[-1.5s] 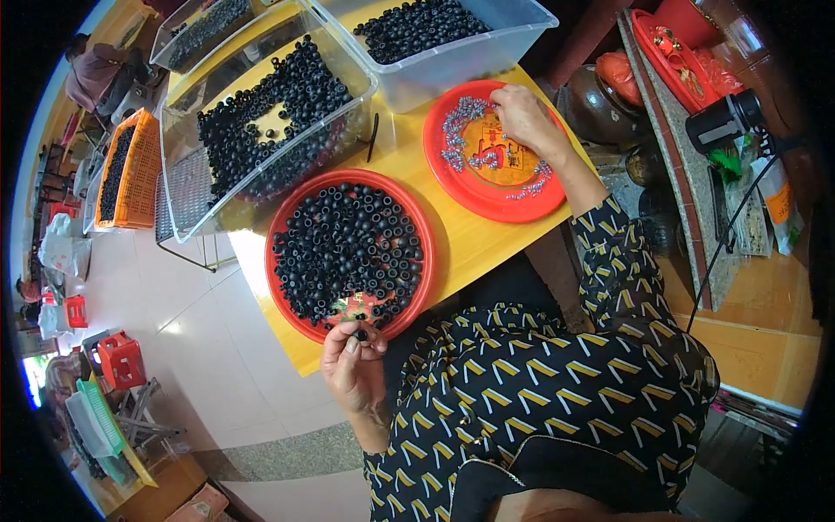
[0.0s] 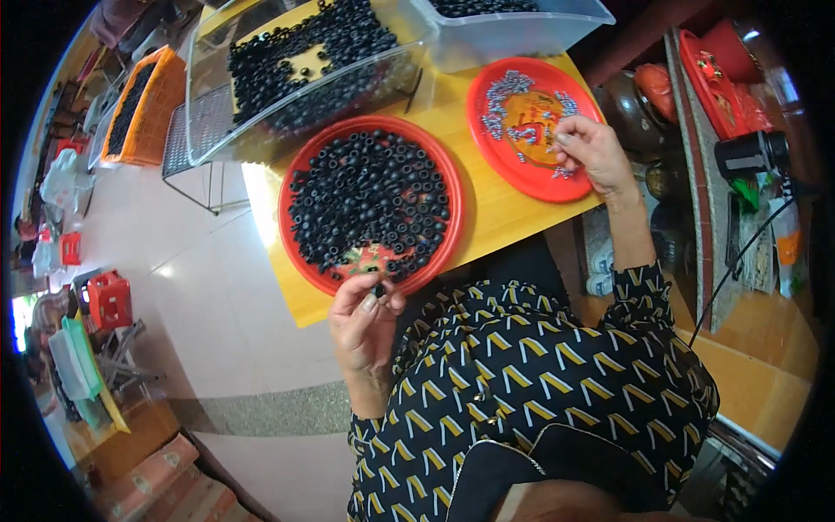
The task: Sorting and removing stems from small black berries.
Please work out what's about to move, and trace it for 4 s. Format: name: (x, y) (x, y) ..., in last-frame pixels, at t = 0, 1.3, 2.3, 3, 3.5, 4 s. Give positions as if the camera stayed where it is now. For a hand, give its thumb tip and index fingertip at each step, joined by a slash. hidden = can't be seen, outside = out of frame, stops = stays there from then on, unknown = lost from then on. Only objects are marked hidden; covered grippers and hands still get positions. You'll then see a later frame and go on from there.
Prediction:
black plastic bead: (380, 291) (391, 298) (360, 294) (393, 282) (411, 294) (414, 294)
left hand: (374, 303)/(372, 275) (390, 308)/(386, 290) (354, 303)/(351, 288) (393, 290)/(391, 271) (414, 296)/(405, 284) (425, 296)/(413, 285)
right hand: (560, 138)/(557, 137) (411, 299)/(402, 294) (387, 261)/(377, 258) (407, 275)/(405, 276) (416, 286)/(410, 293) (415, 298)/(420, 306)

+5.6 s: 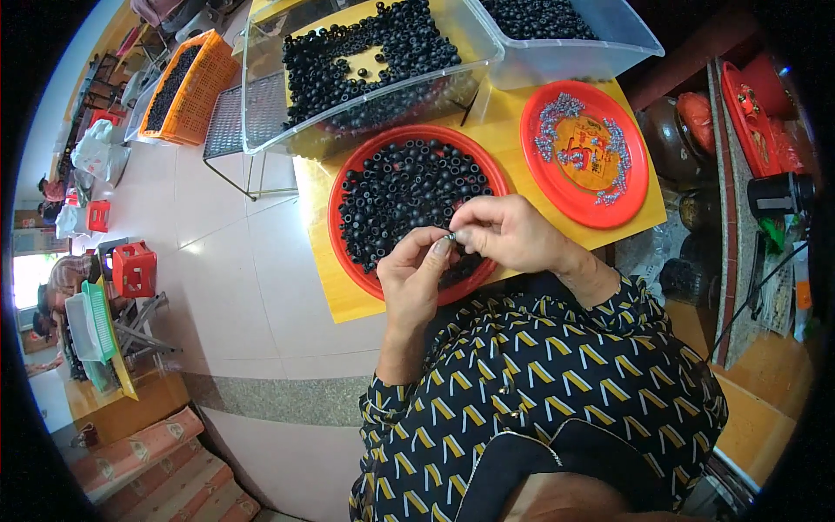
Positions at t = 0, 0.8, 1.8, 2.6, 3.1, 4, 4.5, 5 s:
small tangled metal springs: (450, 236) (450, 223) (432, 198) (443, 207) (439, 219) (444, 229) stops
left hand: (448, 244)/(450, 236) (445, 224)/(448, 225) (421, 197)/(435, 215) (440, 216)/(441, 217) (448, 227)/(446, 227) (438, 236)/(437, 230) (446, 238)/(441, 234) (451, 240)/(446, 238)
right hand: (463, 232)/(461, 235) (457, 217)/(460, 219) (436, 198)/(443, 208) (443, 190)/(454, 212) (444, 217)/(456, 220) (448, 211)/(447, 218) (448, 218)/(453, 237) (444, 222)/(456, 238)

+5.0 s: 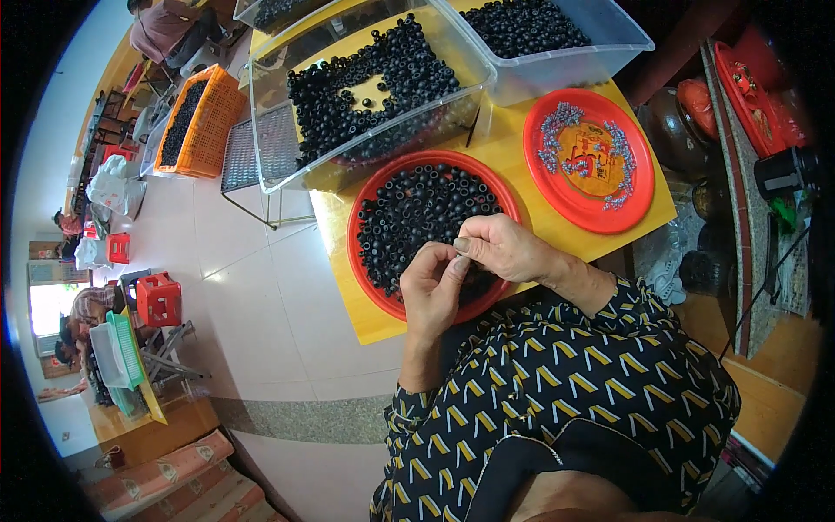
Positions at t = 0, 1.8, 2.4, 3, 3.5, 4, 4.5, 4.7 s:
small tangled metal springs: (462, 253) (471, 257) (460, 266) (467, 276) stops
left hand: (465, 259)/(461, 257) (473, 266)/(474, 259) (464, 272)/(461, 274) (469, 281)/(462, 278) (469, 282)/(464, 278) (467, 276)/(463, 277) (458, 268)/(464, 272) (455, 266)/(465, 272)
right hand: (457, 243)/(470, 257) (468, 247)/(476, 256) (472, 210)/(464, 212) (467, 270)/(472, 267) (470, 272)/(470, 275) (472, 262)/(470, 271) (469, 272)/(478, 275) (474, 276)/(482, 271)

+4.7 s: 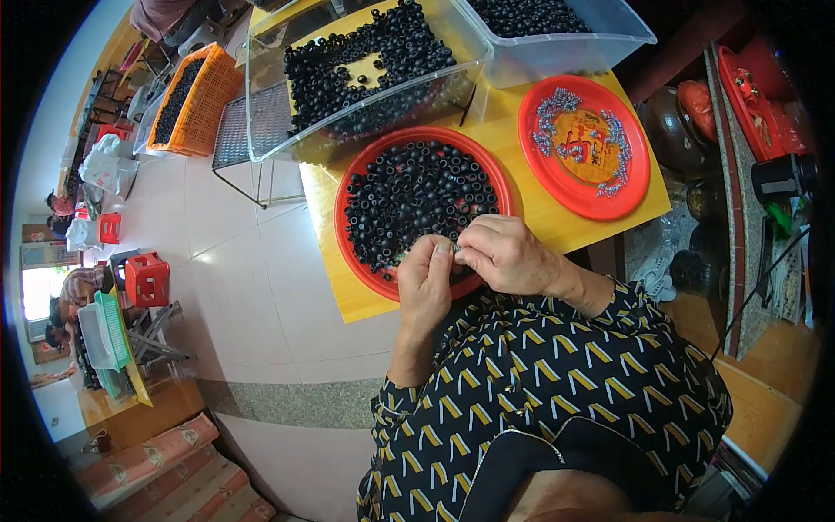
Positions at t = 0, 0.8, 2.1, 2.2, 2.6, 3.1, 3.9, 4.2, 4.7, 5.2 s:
left hand: (443, 244)/(453, 251) (450, 244)/(461, 253) (452, 247)/(449, 239) (455, 247)/(448, 236) (459, 250)/(454, 242) (465, 252)/(455, 252) (465, 253)/(463, 259) (464, 252)/(461, 255) (466, 253)/(456, 253) (474, 263)/(461, 260)

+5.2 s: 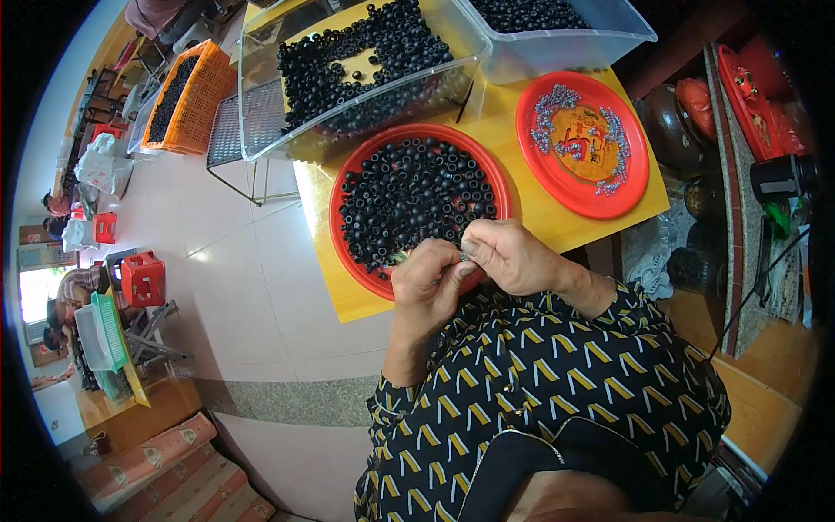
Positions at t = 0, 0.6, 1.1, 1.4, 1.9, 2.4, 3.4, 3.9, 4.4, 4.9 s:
left hand: (471, 263)/(458, 260) (465, 265)/(455, 263) (464, 262)/(462, 261) (463, 255)/(466, 261) (439, 265)/(437, 269) (374, 283)/(365, 278) (393, 260)/(391, 244) (410, 280)/(407, 259) (414, 279)/(417, 270) (404, 258)/(401, 242)
right hand: (463, 250)/(476, 263) (470, 255)/(468, 261) (470, 256)/(477, 251) (473, 253)/(480, 246) (573, 163)/(579, 157) (462, 178)/(455, 174) (471, 244)/(468, 237) (448, 263)/(438, 256) (446, 274)/(437, 267) (477, 235)/(472, 226)

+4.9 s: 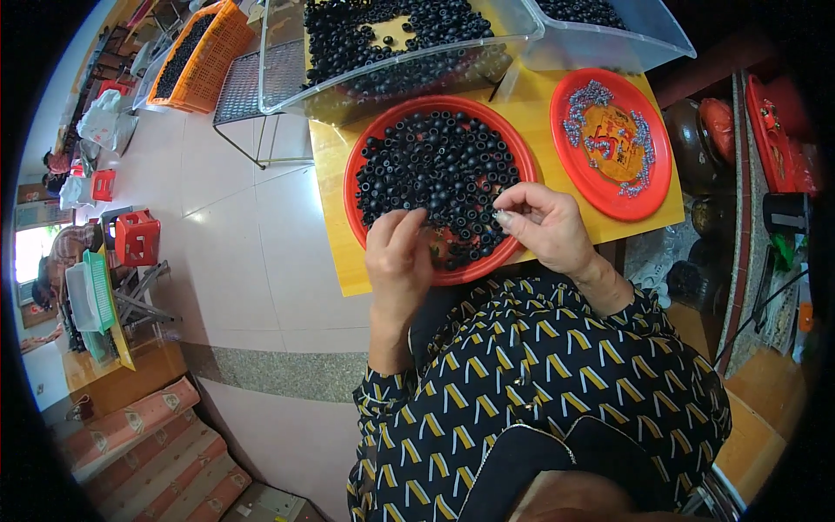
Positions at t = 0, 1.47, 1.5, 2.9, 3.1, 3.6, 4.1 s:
black plastic bead: hidden (450, 252) (451, 252) (429, 255) (440, 254) (450, 251) (451, 253)
small black plastic plug: hidden hidden hidden (463, 222) (465, 226) (476, 241) (482, 226)
left hand: (420, 233)/(420, 216) (442, 260)/(440, 246) (442, 262)/(441, 248) (423, 264)/(422, 243) (436, 262)/(434, 241) (446, 260)/(444, 238) (450, 265)/(446, 240)
right hand: (502, 218)/(498, 208) (473, 269)/(463, 250) (472, 269)/(464, 251) (465, 204)/(461, 217) (477, 211)/(464, 219) (482, 235)/(469, 236) (489, 223)/(478, 221)

